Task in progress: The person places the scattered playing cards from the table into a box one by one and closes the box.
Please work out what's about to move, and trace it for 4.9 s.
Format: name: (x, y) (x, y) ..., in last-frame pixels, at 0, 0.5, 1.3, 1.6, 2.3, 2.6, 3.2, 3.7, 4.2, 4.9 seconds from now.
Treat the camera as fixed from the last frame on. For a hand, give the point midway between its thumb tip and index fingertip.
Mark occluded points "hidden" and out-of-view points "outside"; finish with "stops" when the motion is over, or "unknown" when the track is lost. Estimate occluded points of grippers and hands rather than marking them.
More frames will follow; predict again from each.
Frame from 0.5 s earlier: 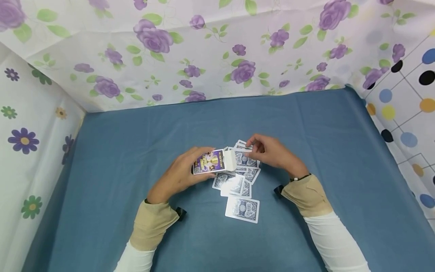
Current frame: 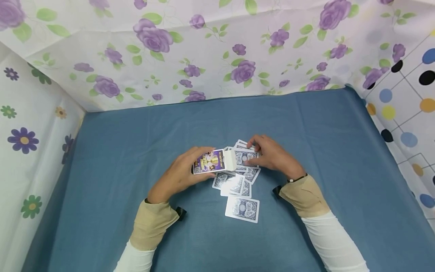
blue-backed playing card: (245, 157) (246, 156) (249, 153) (250, 154) (248, 153) (246, 149) (248, 142) (256, 135) (253, 134) (240, 144)
right hand: (244, 155) (247, 155) (252, 152) (253, 151) (249, 150) (249, 150) (254, 142) (260, 132) (258, 129) (246, 138)

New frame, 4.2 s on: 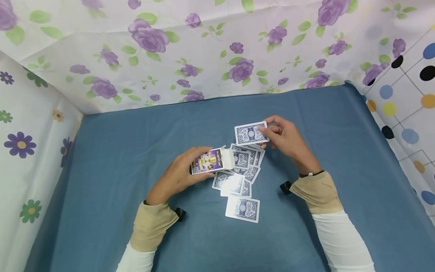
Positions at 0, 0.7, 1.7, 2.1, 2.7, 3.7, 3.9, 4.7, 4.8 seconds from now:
blue-backed playing card: (251, 134) (239, 144) (235, 149) (234, 151) (232, 154) (230, 156) (228, 157) stops
right hand: (257, 128) (244, 138) (241, 143) (239, 145) (237, 147) (235, 148) (233, 149) (230, 152) (230, 152)

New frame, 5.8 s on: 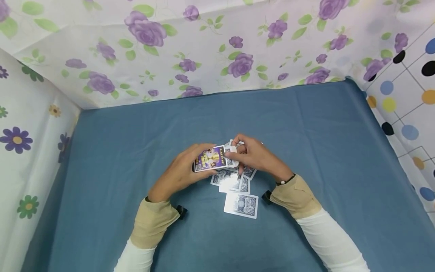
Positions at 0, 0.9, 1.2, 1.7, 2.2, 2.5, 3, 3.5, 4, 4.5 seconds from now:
right hand: (226, 152) (225, 153) (225, 154) (224, 154) (228, 150) (235, 143) (240, 142) (240, 153) (243, 153) (246, 148)

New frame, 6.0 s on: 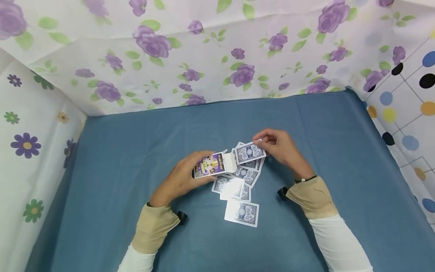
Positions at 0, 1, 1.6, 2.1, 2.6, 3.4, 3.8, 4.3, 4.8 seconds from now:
blue-backed playing card: (250, 152) (244, 151) (241, 154) (240, 157) (237, 159) (233, 161) (230, 163) stops
right hand: (251, 141) (248, 140) (245, 144) (245, 147) (242, 150) (237, 151) (234, 152) (239, 147) (236, 152)

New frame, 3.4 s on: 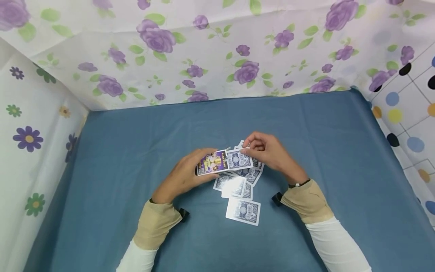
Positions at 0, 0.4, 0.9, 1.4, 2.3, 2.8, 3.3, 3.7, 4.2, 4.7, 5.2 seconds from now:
purple playing card box: (212, 162) (213, 163) (213, 163) (212, 163) (213, 164) (212, 163) (213, 163) (215, 160) (211, 143) (207, 145) (207, 145)
left hand: (216, 163) (216, 163) (216, 162) (216, 162) (215, 163) (216, 164) (216, 164) (218, 161) (214, 144) (210, 145) (210, 146)
right hand: (240, 149) (237, 150) (242, 146) (238, 150) (228, 154) (227, 155) (242, 145) (251, 149) (249, 155) (251, 157) (253, 152)

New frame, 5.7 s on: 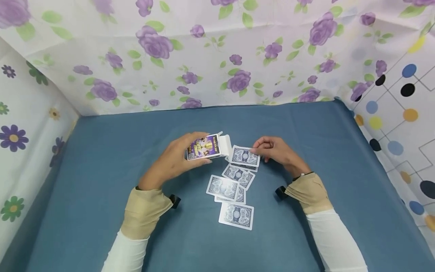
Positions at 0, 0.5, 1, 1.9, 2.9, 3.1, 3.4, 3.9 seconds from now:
blue-backed playing card: (245, 156) (248, 154) (248, 154) (253, 145) (243, 146) (241, 148) (238, 149) (231, 143)
right hand: (250, 149) (250, 145) (249, 145) (256, 134) (248, 137) (245, 139) (242, 140) (233, 133)

